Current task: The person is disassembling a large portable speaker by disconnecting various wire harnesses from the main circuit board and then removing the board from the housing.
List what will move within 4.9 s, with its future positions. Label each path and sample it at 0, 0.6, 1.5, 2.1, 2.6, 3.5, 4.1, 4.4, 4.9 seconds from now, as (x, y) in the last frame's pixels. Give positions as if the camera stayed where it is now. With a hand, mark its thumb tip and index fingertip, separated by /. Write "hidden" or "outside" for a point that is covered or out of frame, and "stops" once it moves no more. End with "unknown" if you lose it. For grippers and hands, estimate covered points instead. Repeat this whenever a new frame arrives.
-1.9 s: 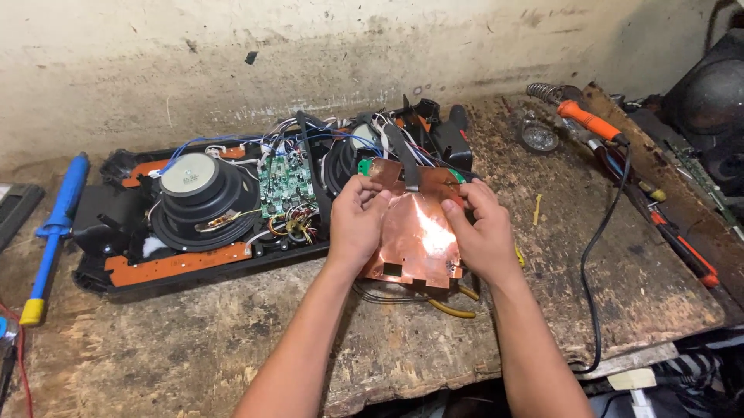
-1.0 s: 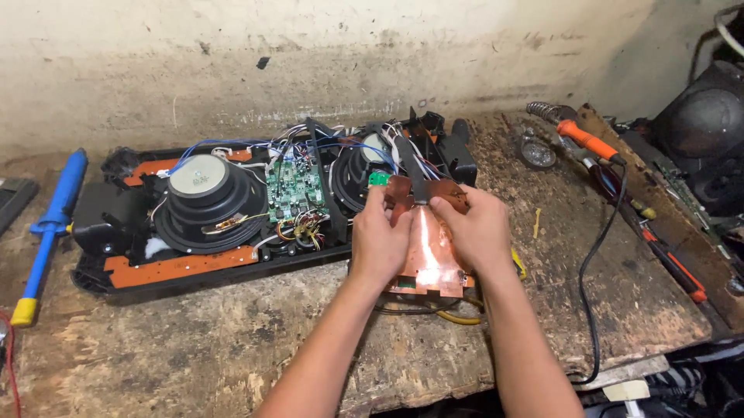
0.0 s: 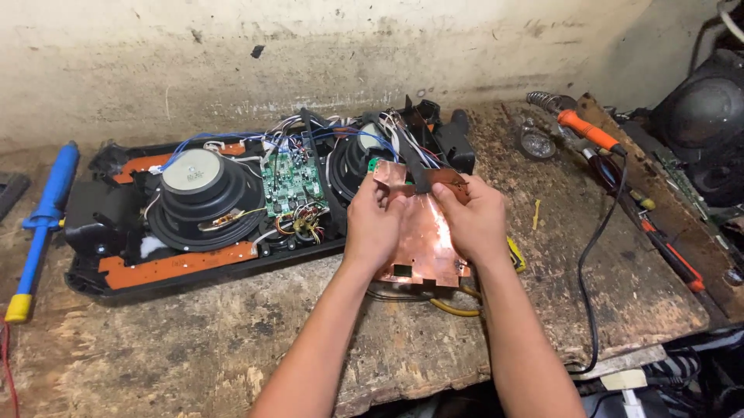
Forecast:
copper foil shield sheet with red backing: (423, 230) (421, 228) (424, 226) (421, 219) (418, 217) (436, 205) (444, 159) (453, 136) (416, 199)
left hand: (404, 198)/(399, 180) (400, 198)/(390, 177) (398, 196)/(388, 180) (383, 201)/(381, 186) (364, 212)/(369, 210) (382, 212)/(391, 196) (408, 215)/(382, 176) (402, 215)/(396, 181) (417, 197)/(407, 195)
right hand: (436, 190)/(437, 186) (444, 187)/(438, 178) (448, 178)/(450, 159) (459, 181)/(463, 146) (465, 178)/(461, 145) (481, 168)/(472, 153) (451, 172)/(467, 141) (452, 164)/(458, 153) (436, 198)/(442, 177)

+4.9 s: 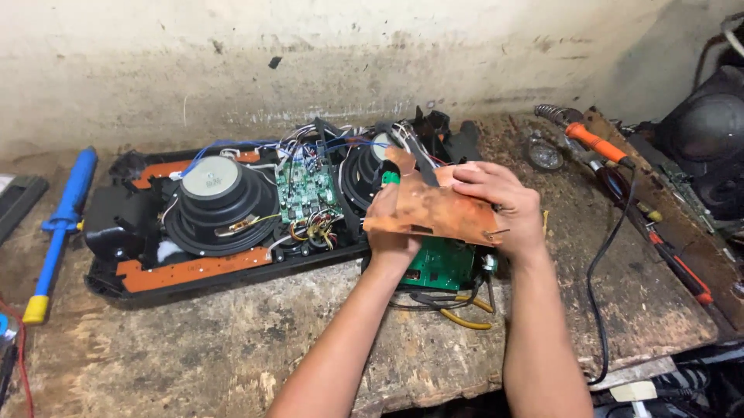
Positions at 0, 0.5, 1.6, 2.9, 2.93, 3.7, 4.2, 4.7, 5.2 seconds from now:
copper foil shield sheet with red backing: (432, 209) (454, 186) (434, 156) (413, 105) (413, 107) (428, 117) stops
left hand: (431, 207)/(421, 205) (430, 200)/(424, 209) (432, 195)/(426, 191) (430, 196)/(426, 197) (429, 196)/(425, 197) (412, 211)/(387, 176) (411, 211)/(385, 175) (399, 201)/(383, 178) (409, 209)/(383, 177)
right hand: (451, 208)/(457, 188) (467, 184)/(459, 168) (437, 166)/(431, 156) (431, 123)/(445, 116) (432, 123)/(450, 112) (483, 196)/(483, 188) (502, 197)/(489, 191) (501, 198)/(485, 187) (486, 205)/(482, 189)

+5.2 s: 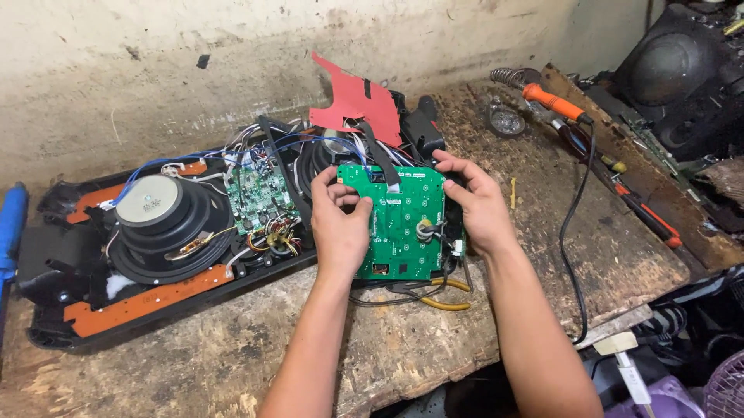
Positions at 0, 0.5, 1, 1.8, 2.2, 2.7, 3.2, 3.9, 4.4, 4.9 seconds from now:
black control panel with green circuit board: (398, 224) (396, 226) (397, 225) (403, 222) (408, 220) (423, 172) (417, 167) (363, 172) (342, 179) (342, 182)
small green jack circuit board: (455, 224) (456, 228) (455, 227) (455, 226) (460, 218) (433, 125) (423, 99) (334, 119) (298, 132) hidden
left hand: (364, 202)/(333, 171) (362, 202)/(331, 169) (362, 202)/(328, 171) (382, 208)/(330, 169) (438, 219)/(362, 166) (447, 213)/(388, 144) (415, 182)/(367, 121) (317, 186)/(296, 149) (291, 187)/(287, 157) (286, 181)/(279, 153)
right hand: (443, 186)/(436, 169) (451, 180)/(442, 173) (450, 188)/(440, 182) (447, 182)/(445, 162) (463, 165)/(459, 161) (523, 128)/(489, 120) (441, 180)/(431, 154) (405, 197)/(393, 179) (397, 202)/(392, 202) (362, 254)/(363, 250)

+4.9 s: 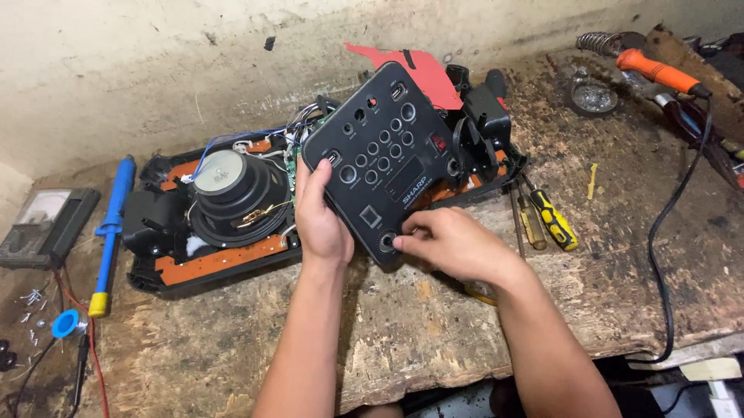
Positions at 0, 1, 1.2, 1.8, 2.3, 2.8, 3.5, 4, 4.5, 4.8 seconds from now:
black control panel with green circuit board: (384, 164) (375, 161) (387, 160) (451, 169) (465, 183) (477, 175) (473, 196) (474, 202) (459, 205) (458, 203)
small green jack circuit board: hidden hidden (342, 102) (409, 104) (456, 94) (534, 136) (535, 173) (535, 178) (525, 186) (526, 185)
left hand: (327, 161)/(322, 133) (308, 157)/(318, 138) (336, 165)/(328, 139) (419, 204)/(414, 167) (451, 236)/(450, 189) (472, 246)/(472, 228) (479, 260)/(467, 239) (431, 255)/(424, 250) (411, 237)/(414, 230) (438, 274)/(421, 239)
right hand: (399, 238)/(402, 234) (394, 231)/(389, 242) (388, 241)/(413, 218) (440, 261)/(462, 206) (451, 274)/(468, 218) (473, 270)/(485, 224) (534, 240)/(567, 207) (533, 248)/(533, 245) (523, 243)/(520, 252) (526, 248)/(524, 250)

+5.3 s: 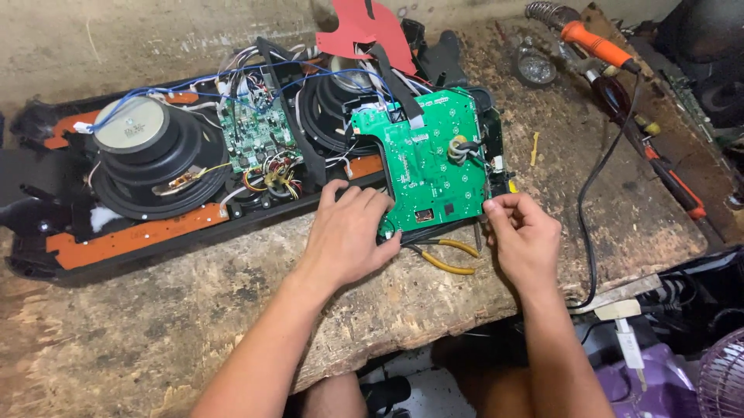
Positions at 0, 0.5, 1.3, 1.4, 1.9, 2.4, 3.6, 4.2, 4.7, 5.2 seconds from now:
small green jack circuit board: (493, 142) (498, 145) (554, 158) (559, 161) (564, 163) (560, 163) (567, 161) stops
left hand: (404, 234)/(389, 208) (396, 239)/(387, 214) (398, 240)/(390, 213) (397, 239)/(390, 213) (400, 238)/(389, 213) (400, 238)/(391, 213) (400, 240)/(389, 210) (396, 166)/(370, 139) (402, 166)/(382, 149) (400, 168)/(386, 147)
right hand: (492, 202)/(491, 206) (494, 183)/(515, 151) (554, 165)/(553, 140) (562, 169)/(562, 142) (580, 177)/(571, 150) (568, 174)/(627, 141) (486, 183)/(486, 176) (492, 148)/(490, 126) (488, 123)/(477, 106) (491, 133)/(480, 107)

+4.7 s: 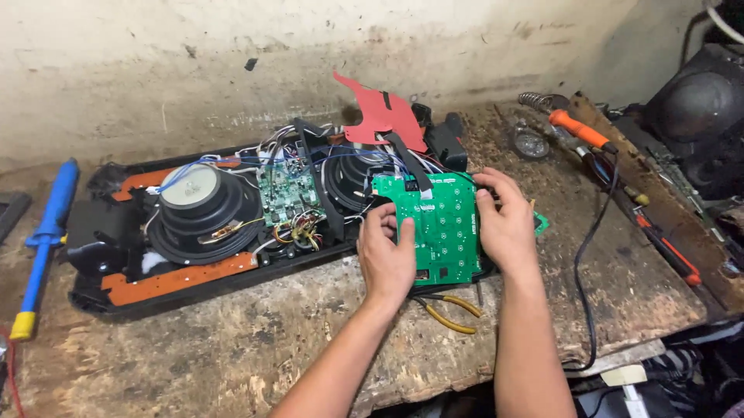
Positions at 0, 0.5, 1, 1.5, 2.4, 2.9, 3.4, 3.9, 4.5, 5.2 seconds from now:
black control panel with green circuit board: (435, 229) (437, 228) (436, 227) (428, 224) (426, 223) (425, 222) (412, 231) stops
left hand: (410, 225)/(393, 210) (408, 227)/(396, 208) (406, 222)/(397, 201) (398, 213)/(388, 196) (402, 213)/(388, 198) (398, 208)/(384, 192) (391, 204)/(385, 195) (386, 202)/(384, 200) (383, 199)/(382, 203) (380, 194)/(380, 199)
right hand: (483, 192)/(474, 178) (487, 200)/(476, 179) (486, 200)/(483, 186) (478, 209)/(479, 188) (474, 209)/(465, 179) (468, 202)/(466, 181) (397, 196)/(398, 162) (423, 172)/(419, 167) (420, 182)/(418, 178) (417, 188)/(421, 190)

